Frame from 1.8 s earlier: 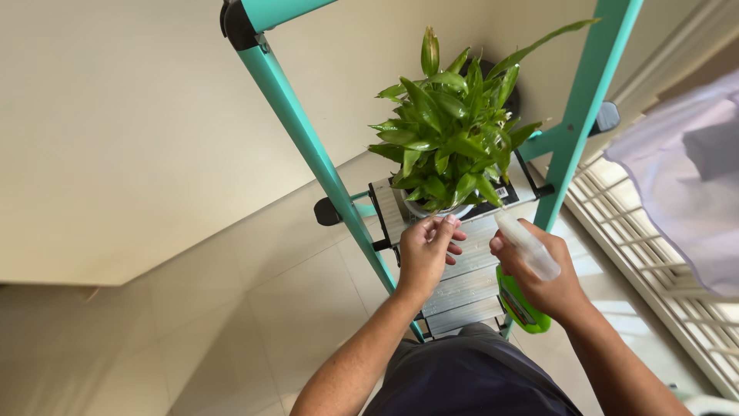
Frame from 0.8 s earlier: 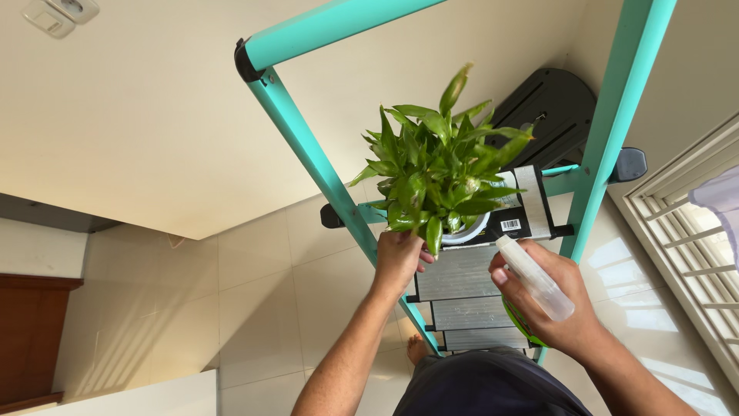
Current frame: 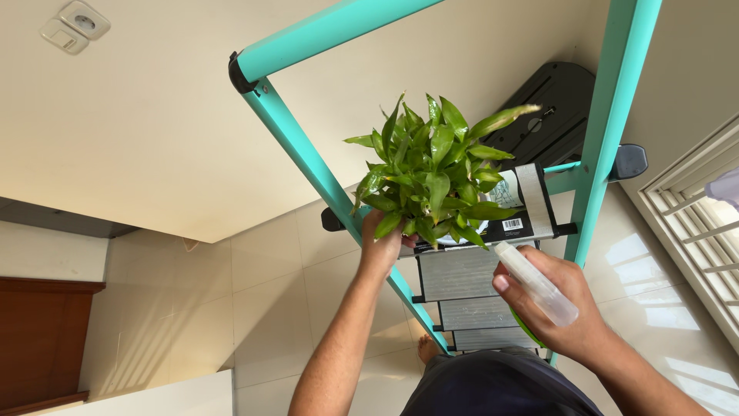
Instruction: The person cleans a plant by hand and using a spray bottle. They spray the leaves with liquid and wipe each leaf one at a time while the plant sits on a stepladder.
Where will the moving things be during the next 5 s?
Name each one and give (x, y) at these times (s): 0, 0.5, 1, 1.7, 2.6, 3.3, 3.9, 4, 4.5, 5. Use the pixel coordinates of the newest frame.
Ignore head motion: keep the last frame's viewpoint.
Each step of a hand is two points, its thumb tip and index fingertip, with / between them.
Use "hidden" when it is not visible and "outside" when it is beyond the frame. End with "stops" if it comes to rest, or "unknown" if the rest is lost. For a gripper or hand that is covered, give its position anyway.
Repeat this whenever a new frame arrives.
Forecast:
green spray bottle with translucent trigger head: (533, 296) (501, 300) (553, 327) (584, 326) (570, 317) (568, 318) (567, 320) (561, 314) (557, 317) (583, 327)
left hand: (404, 208)/(414, 211) (423, 231)/(417, 220) (424, 224)/(417, 207) (421, 217)/(407, 200) (418, 227)/(407, 204) (419, 234)/(404, 207) (434, 231)/(418, 209) (433, 231)/(417, 209) (423, 219)/(414, 196) (425, 219)/(427, 214)
right hand: (495, 280)/(501, 284) (468, 292)/(473, 285) (522, 315)/(516, 294) (554, 309)/(552, 299) (544, 304)/(537, 290) (542, 307)/(537, 292) (543, 313)/(537, 292) (534, 308)/(525, 291) (524, 301)/(525, 294) (555, 307)/(548, 297)

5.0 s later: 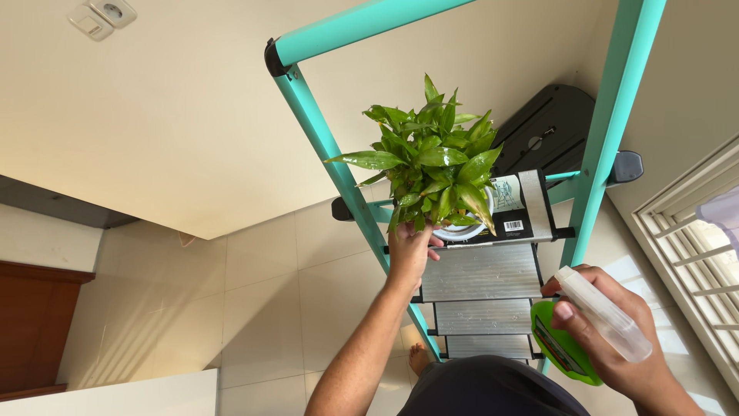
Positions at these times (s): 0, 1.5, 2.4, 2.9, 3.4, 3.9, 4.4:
green spray bottle with translucent trigger head: (587, 326) (589, 287) (595, 316) (565, 323) (569, 320) (554, 313) (540, 302)
left hand: (433, 217)/(434, 214) (426, 206)/(433, 210) (423, 220)/(430, 222) (412, 208)/(421, 211) (407, 197)/(417, 205) (419, 223)/(420, 208) (432, 219)/(429, 210)
right hand: (559, 305)/(553, 296) (556, 270)/(549, 257) (563, 298)/(561, 291) (530, 307)/(536, 307) (535, 300)/(538, 297) (517, 297)/(521, 292) (502, 285)/(512, 285)

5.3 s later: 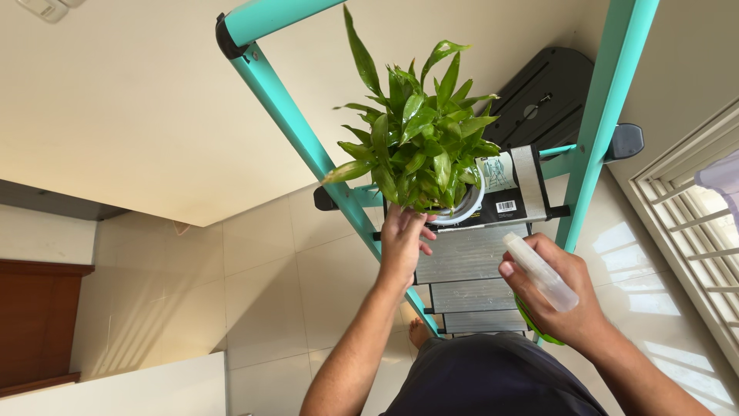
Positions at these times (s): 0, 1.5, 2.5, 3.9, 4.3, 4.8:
green spray bottle with translucent trigger head: (539, 287) (531, 298) (480, 325) (544, 303) (545, 300) (566, 289)
left hand: (422, 211)/(420, 195) (329, 42)/(425, 32) (331, 118)/(380, 75) (419, 208)/(421, 196) (413, 197)/(423, 198) (379, 209)/(364, 187)
right hand: (502, 266)/(508, 267) (508, 271)/(509, 256) (458, 301)/(464, 290) (512, 278)/(514, 277) (518, 277)/(517, 273) (534, 265)/(531, 260)

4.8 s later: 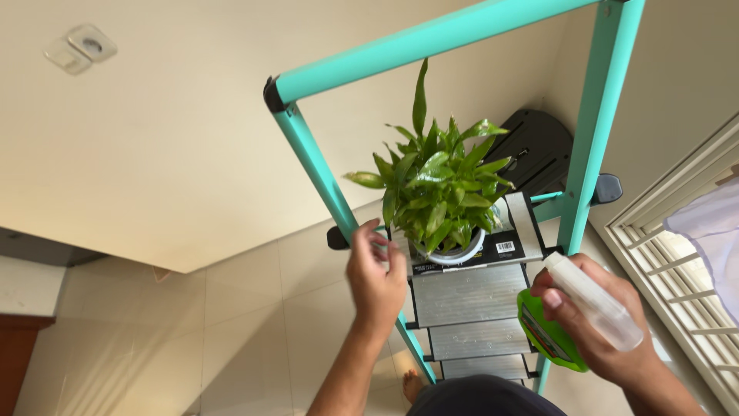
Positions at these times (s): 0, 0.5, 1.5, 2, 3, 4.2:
green spray bottle with translucent trigger head: (575, 314) (617, 247) (614, 266) (596, 298) (537, 319) (561, 314)
left hand: (393, 243)/(379, 222) (422, 67)/(440, 51) (477, 75)/(494, 87) (433, 95)/(446, 54) (433, 246)/(430, 235) (391, 218)/(395, 203)
right hand: (545, 292)/(539, 288) (580, 209)/(569, 205) (579, 233)/(564, 227) (569, 269)/(559, 273) (502, 300)/(509, 299) (529, 298)/(526, 293)

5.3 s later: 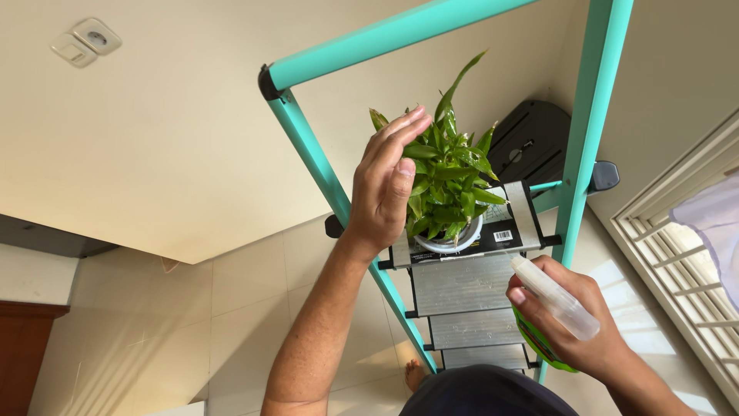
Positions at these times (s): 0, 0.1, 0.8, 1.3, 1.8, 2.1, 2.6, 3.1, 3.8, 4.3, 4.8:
green leafy plant in white pot: (445, 179) (445, 179) (445, 179) (436, 178) (437, 183) (437, 183) (461, 171) (461, 171) (461, 171) (435, 179) (434, 180)
green spray bottle with translucent trigger head: (551, 310) (551, 310) (547, 310) (523, 313) (549, 311) (557, 311) (577, 287) (584, 273) (552, 294) (540, 295) (547, 298)
left hand: (407, 162)/(428, 121) (407, 163)/(428, 121) (403, 243)/(389, 222) (420, 236)/(412, 216) (411, 240)/(415, 225) (409, 227)/(408, 209) (433, 148)/(439, 108) (452, 130)/(463, 107) (417, 182)/(415, 144) (409, 242)/(398, 222) (416, 236)/(415, 228)
right hand: (511, 293)/(515, 295) (514, 295)/(515, 296) (515, 290)/(513, 289) (488, 303)/(495, 302) (513, 292)/(516, 290) (523, 291)/(523, 291) (545, 267)/(543, 269) (544, 256)/(543, 256) (521, 280)/(520, 280) (504, 280)/(509, 284) (511, 279)/(515, 282)

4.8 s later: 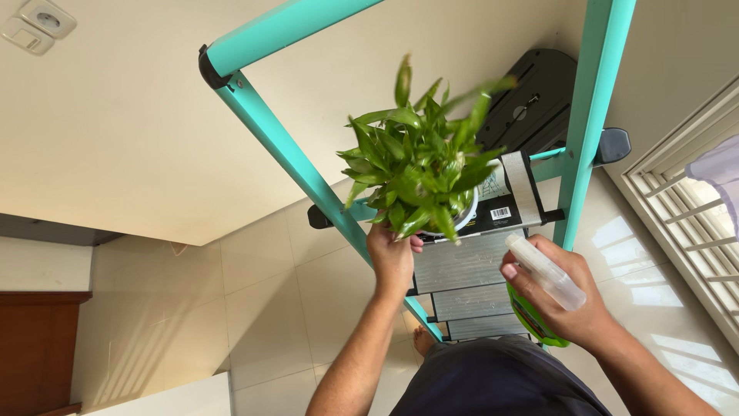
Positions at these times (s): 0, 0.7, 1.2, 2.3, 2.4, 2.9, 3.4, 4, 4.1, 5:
green leafy plant in white pot: (419, 165) (448, 177) (448, 177) (424, 170) stops
green spray bottle with translucent trigger head: (543, 289) (583, 273) (591, 233) (528, 291) (529, 290) (553, 293) (566, 274) (633, 207) (650, 203) (375, 322)
left hand: (407, 221)/(406, 212) (336, 197)/(340, 172) (447, 119)/(468, 85) (408, 231)/(407, 221) (411, 229)/(409, 218) (400, 211)/(405, 209) (339, 191)/(341, 150) (416, 95)/(456, 76) (413, 97)/(454, 77) (400, 335)/(383, 272)
right hand: (504, 270)/(509, 272) (543, 254)/(541, 256) (548, 208)/(542, 209) (493, 283)/(497, 279) (493, 282)/(500, 282) (512, 277)/(516, 279) (523, 249)/(520, 254) (551, 163)/(540, 164) (563, 161)/(574, 168) (342, 369)/(374, 280)

